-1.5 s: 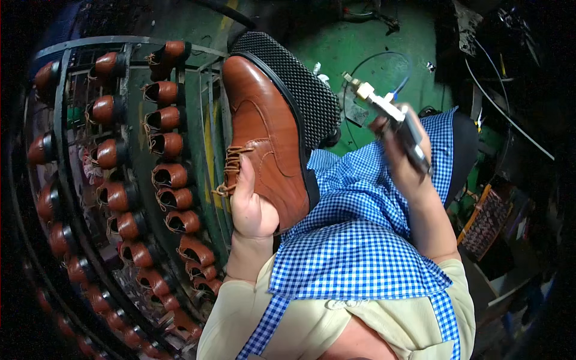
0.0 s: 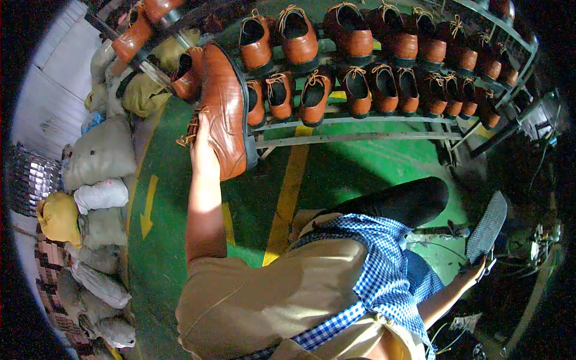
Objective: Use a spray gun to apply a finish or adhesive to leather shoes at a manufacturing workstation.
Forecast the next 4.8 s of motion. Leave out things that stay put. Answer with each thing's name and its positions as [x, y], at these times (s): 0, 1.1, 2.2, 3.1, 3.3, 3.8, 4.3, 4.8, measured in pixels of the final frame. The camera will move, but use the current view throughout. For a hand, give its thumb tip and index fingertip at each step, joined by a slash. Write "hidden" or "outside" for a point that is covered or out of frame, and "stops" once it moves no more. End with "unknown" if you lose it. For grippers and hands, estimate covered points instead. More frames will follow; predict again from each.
brown leather shoe: [223, 112] [207, 69] [317, 44] hidden hidden hidden hidden hidden
brown leather shoe: [187, 76] [187, 76] [249, 93] [501, 229] [497, 230] [492, 224] stops
metal spray gun: [484, 265] [486, 271] [480, 260] [444, 257] [444, 267] [466, 288] stops
black textured swivel shoe stand: [487, 227] [487, 227] [487, 227] [487, 227] [487, 227] [487, 227] [487, 227] [479, 239]
left hand: [200, 114]/[213, 105] [208, 42]/[205, 49] [232, 143]/[208, 127] [463, 242]/[483, 243] [454, 240]/[478, 248] [449, 236]/[471, 248] [446, 237]/[469, 248] [450, 235]/[467, 251]
right hand: [487, 258]/[491, 249] [485, 263]/[489, 254] [473, 256]/[476, 250] [442, 253]/[446, 256] [440, 266]/[443, 269] [462, 283]/[464, 287] [463, 279]/[466, 282] [460, 283]/[462, 288]

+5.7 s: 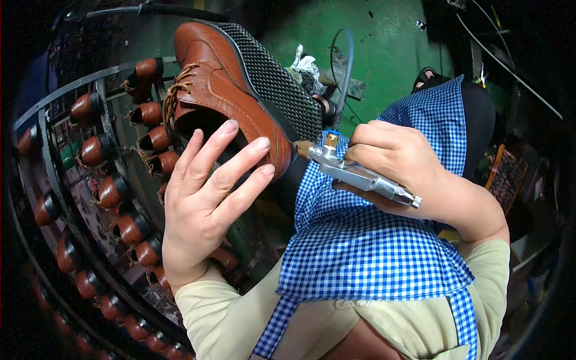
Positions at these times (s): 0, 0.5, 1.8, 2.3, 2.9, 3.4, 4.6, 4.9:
brown leather shoe: [229, 97] [243, 92] [248, 86] [246, 85] [238, 84] [236, 88] [237, 93] [240, 90]
metal spray gun: [356, 173] [377, 173] [343, 26] [339, 42] [331, 67] [326, 77] [343, 115] [354, 130]
black textured swivel shoe stand: [279, 85] [281, 77] hidden hidden hidden hidden [265, 42] [259, 39]
left hand: [248, 188]/[265, 169] [272, 171]/[295, 133] outside outside [164, 123]/[164, 103] [223, 190]/[220, 168] [239, 189]/[266, 165] [245, 185]/[278, 158]
right hand: [353, 185]/[361, 168] [372, 178]/[381, 165] [320, 41]/[339, 36] [319, 54]/[338, 50] [313, 75]/[323, 65] [313, 83]/[319, 72] [331, 127]/[337, 113] [342, 142]/[354, 129]

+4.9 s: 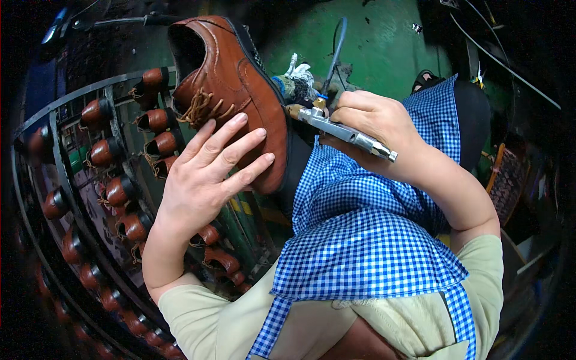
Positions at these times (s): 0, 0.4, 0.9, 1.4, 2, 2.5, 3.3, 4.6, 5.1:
brown leather shoe: [234, 97] [242, 98] [247, 95] [262, 89] [284, 59] [262, 57] [225, 90] [223, 102] [223, 104]
metal spray gun: [340, 131] [352, 150] [367, 166] [385, 157] [389, 94] [344, 26] [303, 42] [285, 117] [291, 139]
black textured swivel shoe stand: [253, 49] [247, 51] hidden hidden hidden [291, 66] [266, 99] [264, 84] [265, 83]
left hand: [240, 185]/[269, 159] [249, 186]/[281, 150] [258, 172]/[288, 129] [290, 143]/[288, 88] [300, 72]/[276, 29] [281, 14]/[240, 20] [247, 1]/[212, 15] [217, 10]/[191, 32] [220, 7]/[193, 29]
right hand: [329, 143]/[340, 131] [342, 162]/[351, 145] [356, 178]/[365, 158] [372, 170]/[380, 151] [365, 107]/[377, 98] [320, 40]/[334, 38] [284, 54]/[298, 54] [277, 126]/[286, 118] [283, 146]/[289, 136]

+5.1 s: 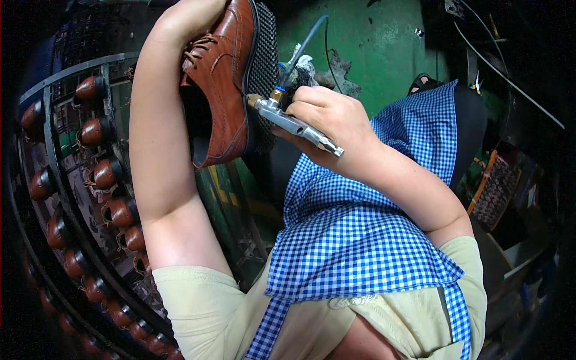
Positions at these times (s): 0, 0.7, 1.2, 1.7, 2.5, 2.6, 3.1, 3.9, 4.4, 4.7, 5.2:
brown leather shoe: [221, 85] [204, 73] [147, 258] [175, 301] [173, 298] [173, 298] [173, 298] [173, 298] hidden hidden hidden
brown leather shoe: hidden hidden [145, 316] [145, 316] [145, 316] [147, 319] [143, 317] [226, 9] [247, 35] [247, 47] [240, 54]
metal spray gun: [293, 124] [351, 51] [371, 2] outside outside outside outside [340, 36] [343, 86] [391, 103] [390, 106]
black textured swivel shoe stand: [264, 70] [289, 67] [318, 17] [334, 9] [338, 4] [336, 5] [327, 8] [282, 38] [312, 41] stops
left hand: outside/[198, 8] [237, 150]/[222, 134] [215, 279]/[210, 289] [196, 300]/[200, 303] [154, 322]/[156, 329] [148, 327]/[152, 335] [135, 322]/[143, 324] [240, 83]/[225, 98] [251, 146]/[252, 127] [247, 158]/[258, 149] [238, 166]/[248, 164]
right hand: [284, 130]/[292, 121] [341, 60]/[335, 52] [349, 12]/[342, 7] outside [373, 1]/outside outside [362, 1]/outside [318, 46]/[320, 40] [340, 92]/[343, 78] [371, 106]/[385, 102] [368, 125]/[381, 120]

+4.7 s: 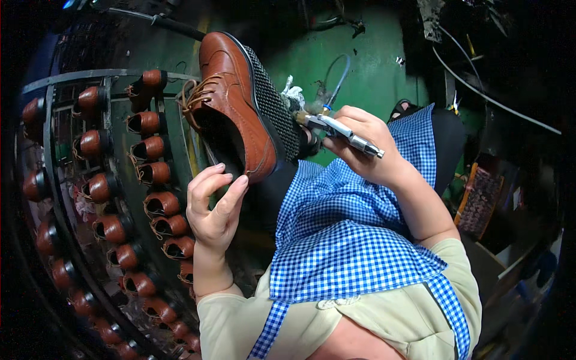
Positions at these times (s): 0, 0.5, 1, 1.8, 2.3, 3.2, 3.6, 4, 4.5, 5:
brown leather shoe: [234, 108] [229, 113] [228, 114] [232, 115] [236, 113] [291, 87] [260, 106] [238, 108] [234, 107] [228, 111]
metal spray gun: [339, 131] [330, 135] [316, 134] [330, 154] [350, 171] [372, 124] [344, 64] [321, 58] [311, 85] [302, 119]
black textured swivel shoe stand: [275, 106] [275, 106] [275, 106] [273, 102] [278, 103] [296, 60] [278, 108] [266, 144] [268, 95] [264, 69]
left hand: [242, 187]/[247, 178] [237, 193]/[242, 189] [237, 195]/[242, 191] [237, 195]/[251, 187] [255, 183]/[273, 176] [300, 93]/[293, 57] [280, 32]/[256, 19] [256, 18]/[223, 13] [246, 17]/[213, 19] [230, 17]/[199, 23]
right hand: [324, 137]/[335, 131] [316, 152]/[325, 146] [300, 148]/[309, 141] [315, 170]/[327, 162] [334, 188]/[348, 175] [351, 136]/[365, 128] [322, 74]/[332, 71] [299, 69]/[315, 69] [294, 93]/[307, 89] [290, 126]/[302, 119]

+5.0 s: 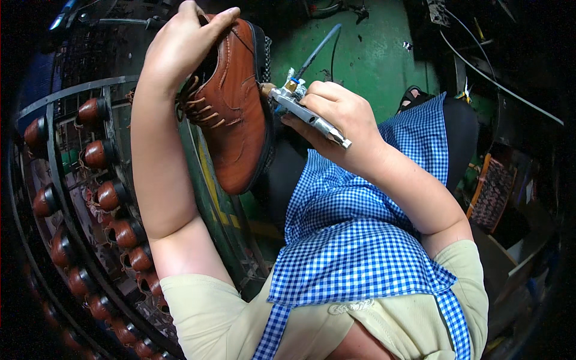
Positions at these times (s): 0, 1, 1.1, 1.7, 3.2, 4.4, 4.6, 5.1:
brown leather shoe: [232, 106] [234, 104] [235, 104] [233, 101] [221, 117] [215, 118] stops
metal spray gun: [304, 112] [330, 126] [333, 127] [332, 81] [290, 94] [316, 105] [300, 122] [315, 128]
black textured swivel shoe stand: [267, 63] [264, 74] [265, 73] [269, 76] [255, 73] [255, 73] [255, 73] [258, 82]
left hand: [227, 13]/[197, 20] [240, 181]/[262, 162] [243, 182]/[269, 161] [245, 181]/[273, 157] [241, 193]/[262, 172] [236, 201]/[272, 158] [243, 202]/[267, 174] [237, 207]/[262, 186]
right hand: [292, 120]/[304, 112] [316, 140]/[312, 125] [318, 142]/[316, 129] [312, 96]/[304, 79] [261, 109]/[285, 90] [299, 108]/[309, 101] [303, 128]/[302, 117] [313, 138]/[318, 127]

